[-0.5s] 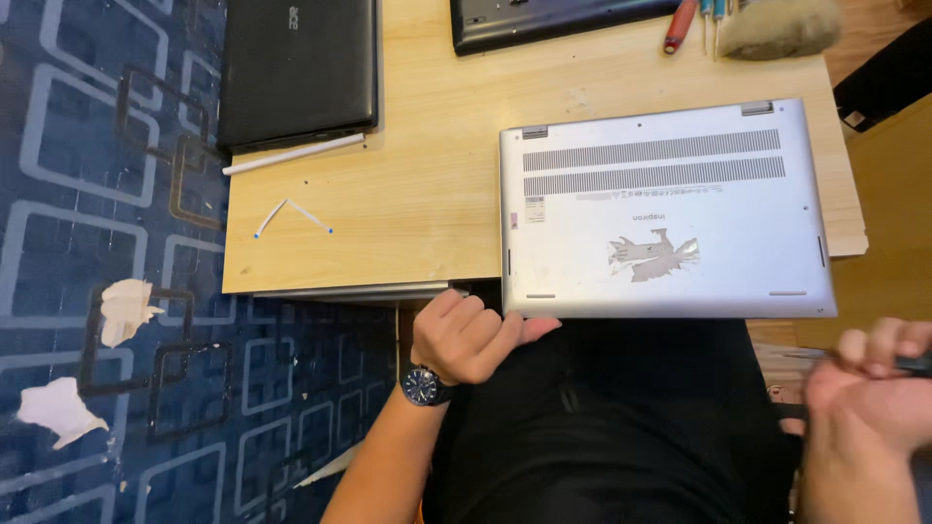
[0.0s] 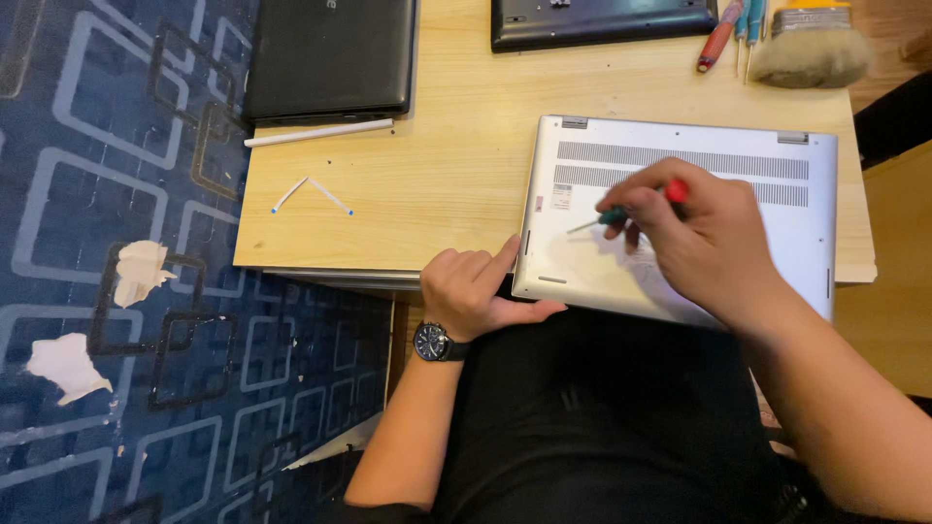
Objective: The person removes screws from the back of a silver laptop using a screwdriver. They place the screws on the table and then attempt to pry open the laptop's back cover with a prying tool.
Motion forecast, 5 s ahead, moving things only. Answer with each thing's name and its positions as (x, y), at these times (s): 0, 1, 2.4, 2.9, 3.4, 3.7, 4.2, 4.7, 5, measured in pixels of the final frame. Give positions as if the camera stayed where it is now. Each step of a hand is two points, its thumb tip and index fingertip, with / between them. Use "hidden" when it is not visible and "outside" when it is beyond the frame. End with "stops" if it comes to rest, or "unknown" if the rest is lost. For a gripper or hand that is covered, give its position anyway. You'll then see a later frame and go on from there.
green screwdriver with red cap: (623, 213) (580, 206) hidden hidden hidden (556, 182) (551, 174) (547, 167) (547, 180)
right hand: (637, 187)/(622, 204) (552, 198)/(551, 196) (537, 179)/(549, 174) (541, 173)/(549, 164) (548, 187)/(552, 186) (543, 190)/(551, 167) (534, 169)/(551, 174) (539, 180)/(535, 178) (559, 184)/(536, 187)

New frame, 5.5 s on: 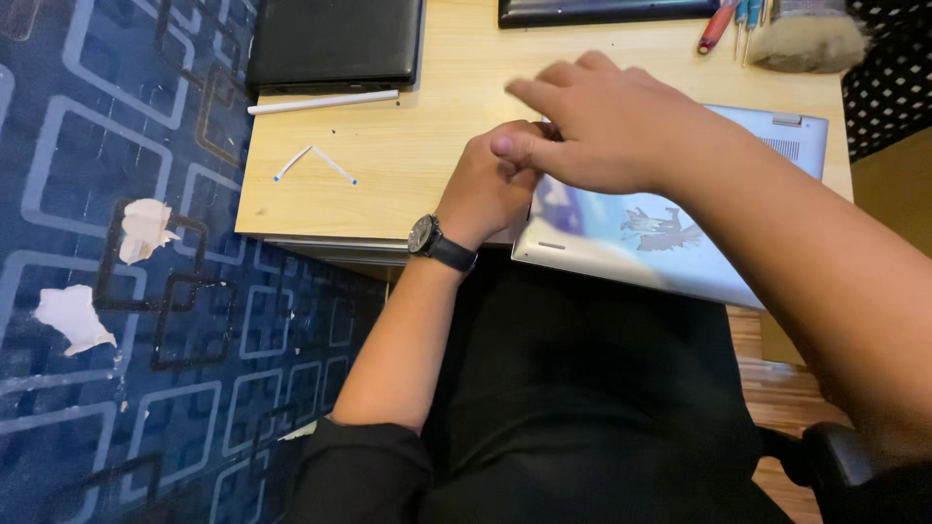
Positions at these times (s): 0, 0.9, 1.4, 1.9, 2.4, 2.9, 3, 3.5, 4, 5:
silver laptop: (670, 201) (670, 201) (670, 201) (670, 201) (670, 201) (670, 201) (670, 201) (681, 181) (682, 181) (693, 179)
green screwdriver with red cap: hidden hidden hidden hidden (629, 166) (787, 227) (783, 225) (828, 222) (798, 239) (636, 164)
left hand: (532, 160)/(535, 166) (524, 168)/(516, 157) (552, 163)/(536, 132) (453, 161)/(474, 132) (431, 181)/(473, 120) (537, 265)/(510, 205) (565, 280)/(522, 200) (589, 280)/(548, 235) (602, 275)/(578, 190) (447, 153)/(450, 152)
right hand: (497, 137)/(509, 82) (450, 131)/(448, 47) (457, 124)/(455, 36) (502, 114)/(569, 125) (615, 167)/(619, 170) (782, 228)/(786, 200) (782, 230)/(785, 203) (834, 228)/(833, 199) (792, 232)/(801, 226) (653, 177)/(649, 166)

